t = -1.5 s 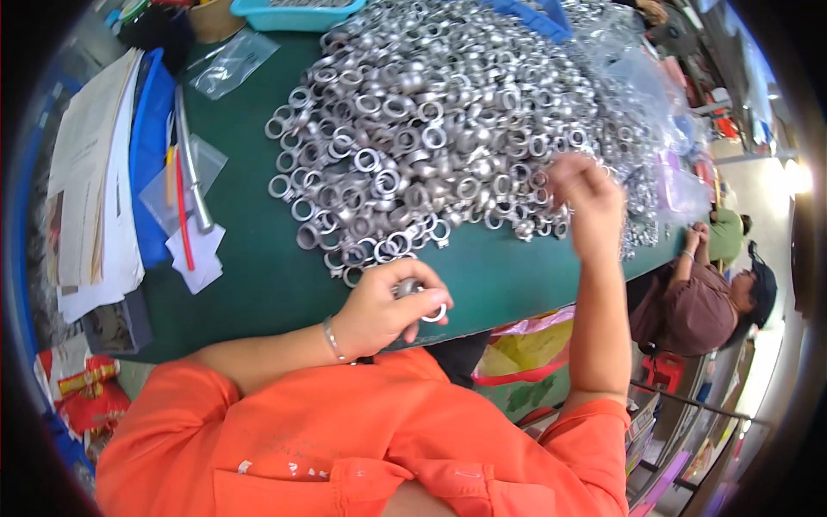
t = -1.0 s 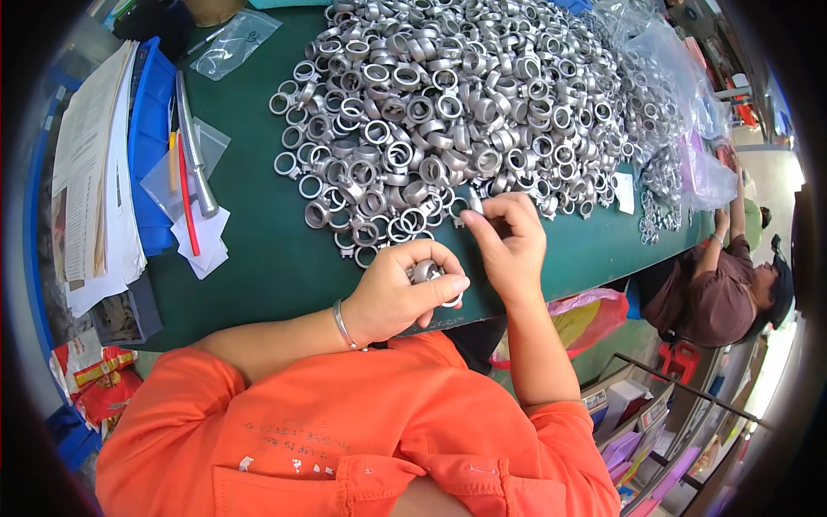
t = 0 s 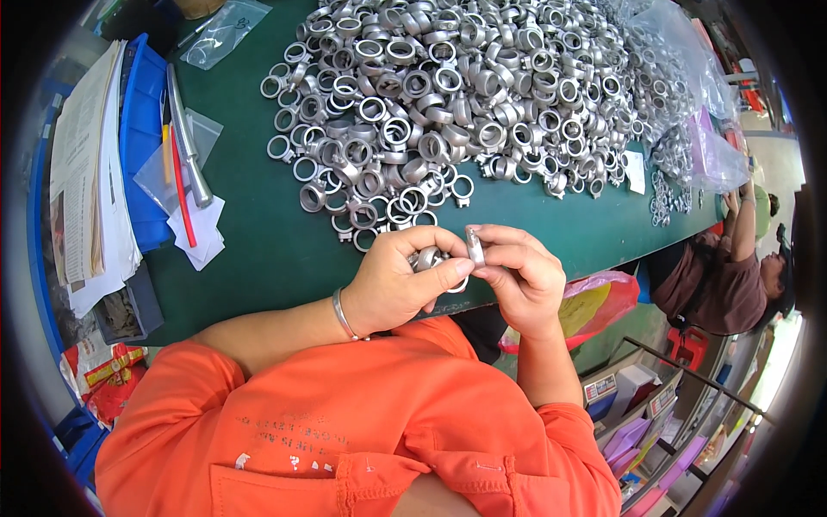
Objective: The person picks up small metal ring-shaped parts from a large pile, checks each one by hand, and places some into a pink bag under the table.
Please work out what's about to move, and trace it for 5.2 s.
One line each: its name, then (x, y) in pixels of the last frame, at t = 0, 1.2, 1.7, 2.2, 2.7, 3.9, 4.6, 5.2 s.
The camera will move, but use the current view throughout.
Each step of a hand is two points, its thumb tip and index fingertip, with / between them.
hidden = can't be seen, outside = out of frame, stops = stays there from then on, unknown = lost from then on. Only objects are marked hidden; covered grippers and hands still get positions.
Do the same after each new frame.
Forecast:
bunch of metal rings: (434, 264) (430, 261) (433, 270) (436, 268) (422, 236) hidden hidden hidden
silver metal ring: (474, 247) (514, 213) stops
silver metal ring: (461, 187) (482, 231) (482, 256) (499, 264) (486, 263) hidden hidden hidden
silver metal ring: hidden hidden hidden hidden hidden hidden (493, 244) (484, 271)
left hand: (464, 264)/(468, 262) (460, 261)/(464, 259) (467, 276)/(472, 266) (468, 273)/(468, 253) (461, 222)/(450, 215) (336, 279)/(306, 207) (469, 260)/(464, 254) (467, 283)/(472, 274)
right hand: (474, 265)/(483, 255) (483, 242)/(495, 243) (502, 273)/(500, 276) (501, 271)/(512, 239) (483, 258)/(494, 217) (602, 301)/(609, 301) (493, 262)/(514, 231) (515, 260)/(493, 245)

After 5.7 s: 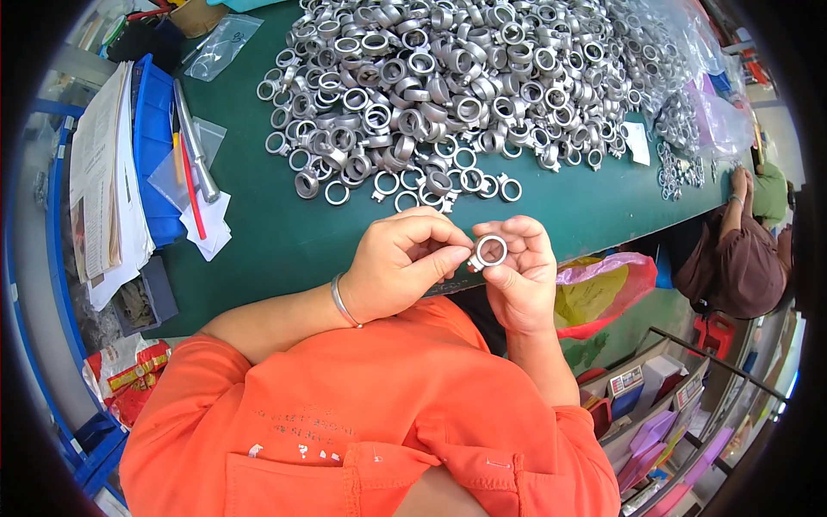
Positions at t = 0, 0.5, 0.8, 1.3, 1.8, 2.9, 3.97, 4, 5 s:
silver metal ring: hidden hidden hidden (451, 260) (444, 261) (479, 245) hidden hidden hidden
left hand: (459, 254)/(465, 247) (461, 253)/(467, 243) (459, 246)/(464, 242) (450, 235)/(454, 231) (417, 193)/(421, 183) (459, 254)/(465, 249) (456, 233)/(458, 231) (457, 234)/(457, 233) (456, 240)/(458, 230)
right hand: (492, 270)/(509, 226) (486, 268)/(506, 228) (482, 264)/(503, 224) (657, 91)/(650, 86) (533, 207)/(537, 199) (494, 241)/(483, 223) (471, 237)/(476, 231) (468, 241)/(472, 234) (473, 250)/(498, 242)

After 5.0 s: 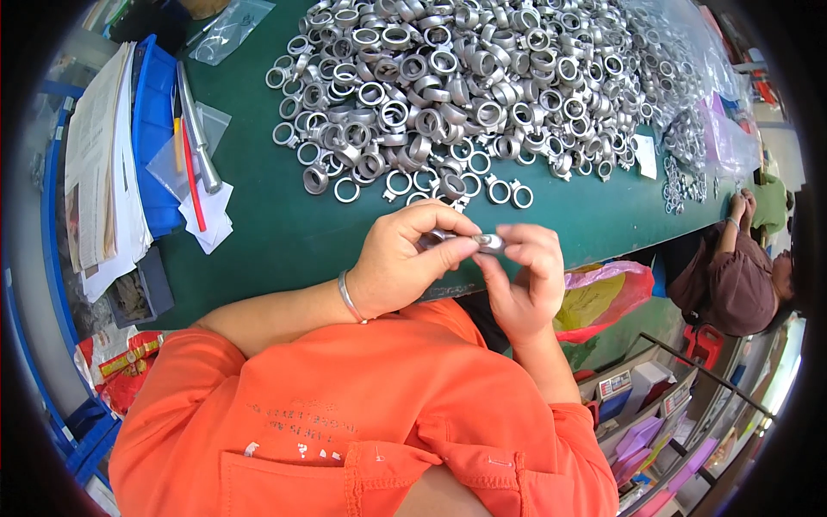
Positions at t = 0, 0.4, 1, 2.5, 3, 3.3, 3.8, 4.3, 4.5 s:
silver metal ring: (499, 191) (502, 191) (487, 243) hidden hidden hidden hidden hidden hidden
silver metal ring: (469, 185) (469, 185) (469, 185) (469, 185) (469, 185) (472, 187) (492, 234) (483, 234) (486, 244)
bunch of metal rings: (437, 239) (437, 243) (437, 250) (428, 242) (440, 268) (444, 262) (432, 233) (435, 243) (436, 248)
left hand: (467, 245)/(470, 236) (466, 238)/(471, 246) (471, 257)/(476, 247) (464, 249)/(464, 236) (462, 222)/(479, 244) (475, 254)/(473, 263) (468, 238)/(471, 224) (471, 260)/(468, 245) (470, 257)/(469, 241)
right hand: (482, 255)/(509, 250) (506, 208)/(509, 198) (499, 234)/(491, 213) (499, 221)/(488, 201) (493, 259)/(497, 247) (485, 202)/(482, 191) (488, 246)/(508, 224) (503, 234)/(510, 217) (499, 246)/(495, 221)

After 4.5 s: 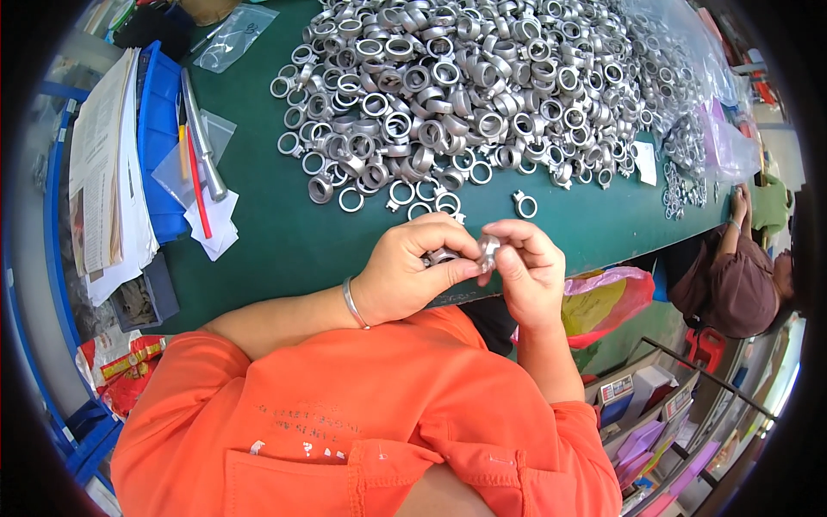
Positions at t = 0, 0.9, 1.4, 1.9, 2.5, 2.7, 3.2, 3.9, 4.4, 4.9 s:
silver metal ring: (481, 172) (484, 196) (482, 237) (453, 263) hidden hidden hidden hidden hidden hidden
silver metal ring: hidden hidden hidden hidden (478, 209) (481, 228) (501, 241) (464, 264) hidden hidden
silver metal ring: hidden hidden hidden hidden (459, 179) (459, 179) (459, 179) (467, 190) (475, 229) (482, 203)
bunch of metal rings: (439, 257) (435, 242) (436, 251) (435, 277) (430, 236) (428, 239) (428, 242) (439, 266) (444, 263) (429, 250)
left hand: (472, 266)/(471, 250) (469, 243)/(469, 245) (470, 259)/(470, 247) (464, 235)/(484, 236) (469, 242)/(471, 240) (467, 244)/(468, 238) (463, 249)/(456, 240) (470, 259)/(477, 254) (464, 242)/(468, 240) (440, 217)/(443, 211)
right hand: (500, 255)/(497, 231) (491, 212)/(494, 206) (507, 228)/(493, 218) (502, 263)/(498, 266) (483, 226)/(494, 212) (491, 246)/(496, 238) (513, 256)/(520, 234) (482, 206)/(482, 200) (488, 242)/(488, 233) (486, 213)/(490, 202)

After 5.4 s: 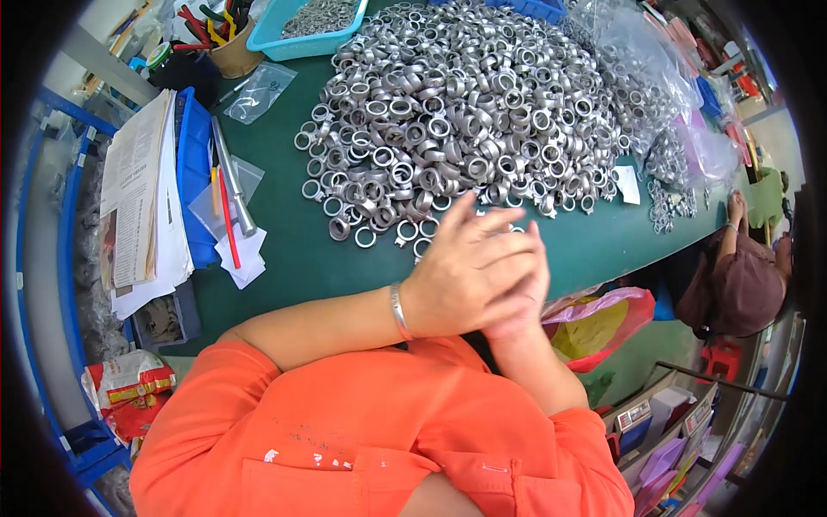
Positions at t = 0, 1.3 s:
left hand: (518, 283)/(530, 262) (471, 253)/(478, 250)
right hand: (537, 226)/(502, 207) (468, 287)/(485, 245)

